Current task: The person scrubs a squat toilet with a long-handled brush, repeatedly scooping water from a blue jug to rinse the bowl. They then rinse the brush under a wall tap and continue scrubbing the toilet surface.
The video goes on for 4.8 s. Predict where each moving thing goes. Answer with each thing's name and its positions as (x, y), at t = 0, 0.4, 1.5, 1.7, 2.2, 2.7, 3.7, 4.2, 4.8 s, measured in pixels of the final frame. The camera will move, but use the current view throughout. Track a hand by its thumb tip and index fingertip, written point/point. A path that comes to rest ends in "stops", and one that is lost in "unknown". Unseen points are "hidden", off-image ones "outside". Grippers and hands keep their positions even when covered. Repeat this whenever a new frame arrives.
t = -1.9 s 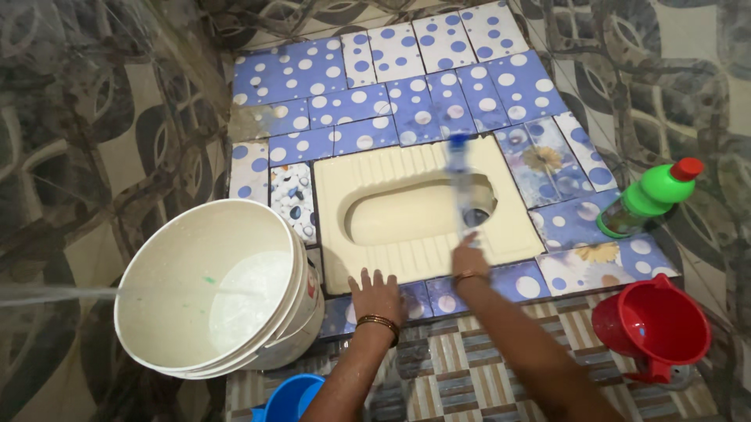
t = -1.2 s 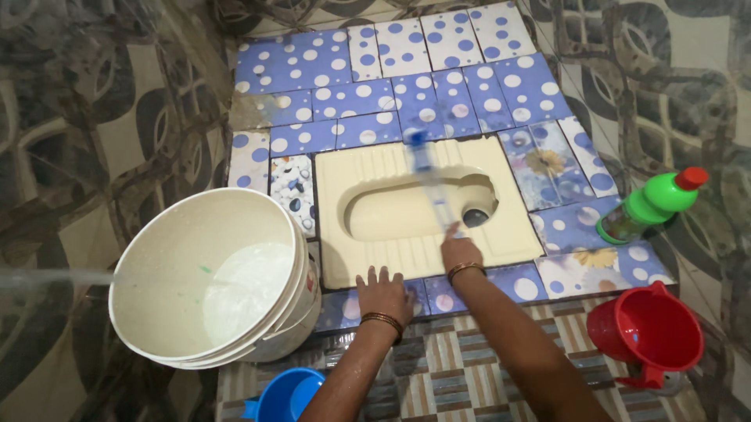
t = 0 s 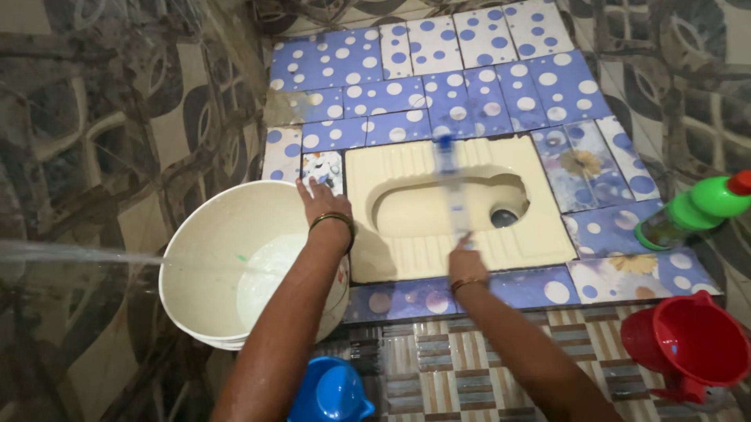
long-handled blue toilet brush: (453, 190) (482, 183) (392, 203) (403, 252) (533, 280) (508, 283) (530, 187) (420, 196) (384, 204)
left hand: (348, 222)/(334, 200) (350, 213)/(336, 201) (343, 208)/(337, 197) (343, 206)/(339, 192) (346, 205)/(341, 194) (347, 210)/(339, 198) (347, 211)/(341, 200) (346, 208)/(342, 200) (348, 205)/(350, 198)
right hand: (463, 259)/(475, 233) (496, 246)/(504, 221) (425, 259)/(426, 233) (461, 316)/(447, 281) (586, 371)/(586, 330) (558, 360)/(549, 327) (502, 246)/(524, 227) (465, 254)/(459, 227) (436, 261)/(428, 234)

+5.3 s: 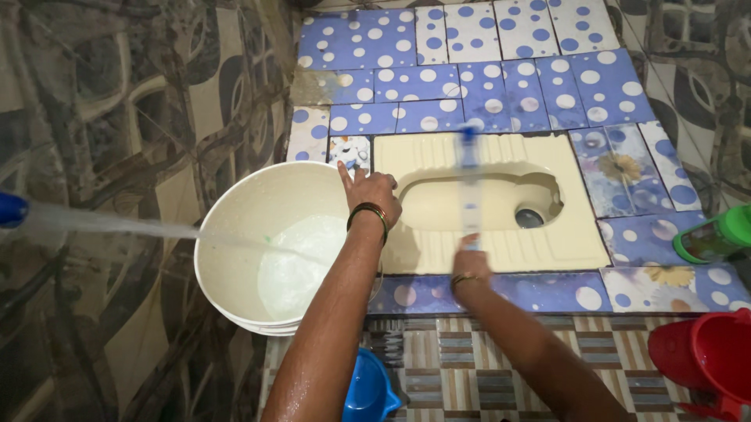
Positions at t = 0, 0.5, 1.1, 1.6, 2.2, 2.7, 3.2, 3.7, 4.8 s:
long-handled blue toilet brush: (471, 188) (532, 183) (512, 175) (522, 180) (553, 182) (568, 181) (441, 203) (457, 196) (458, 221)
left hand: (388, 199)/(392, 189) (391, 200)/(392, 192) (390, 199)/(392, 190) (391, 200)/(392, 193) (390, 200)/(392, 193) (390, 199)/(392, 192) (390, 199)/(390, 190) (388, 200)/(390, 194) (119, 145)/outside
right hand: (466, 262)/(479, 234) (504, 245)/(525, 218) (520, 236)/(526, 213) (537, 242)/(542, 218) (540, 250)/(561, 217) (532, 255)/(560, 220) (479, 264)/(471, 240) (464, 264)/(470, 238) (472, 246)/(473, 237)

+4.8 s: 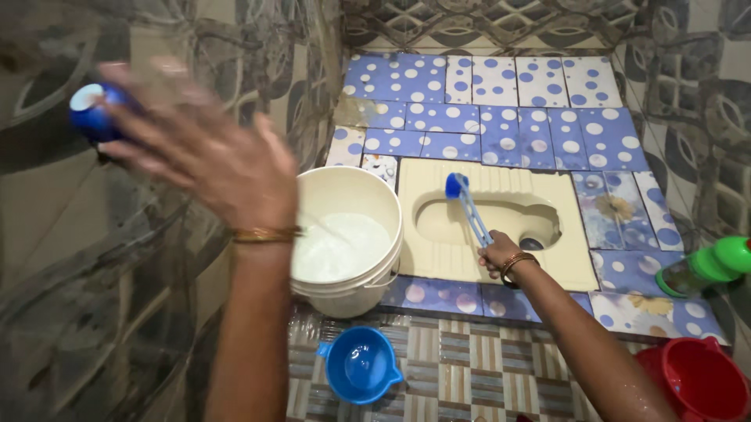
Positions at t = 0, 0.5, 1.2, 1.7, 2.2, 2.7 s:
long-handled blue toilet brush: (472, 213) (442, 222) (419, 213) (459, 176) stops
blue plastic jug: (361, 365) (361, 365) (361, 365) (364, 370) (365, 179) (349, 266)
left hand: (251, 119)/(179, 80) (115, 39)/(72, 48) (337, 189)/(276, 146) (350, 209)/(336, 199) (300, 181)/(302, 174) (311, 187)/(305, 177)
right hand: (480, 251)/(481, 244) (467, 254)/(466, 249) (435, 254)/(440, 248) (401, 390)/(383, 370) (356, 202)/(377, 198) (332, 249)/(335, 244)

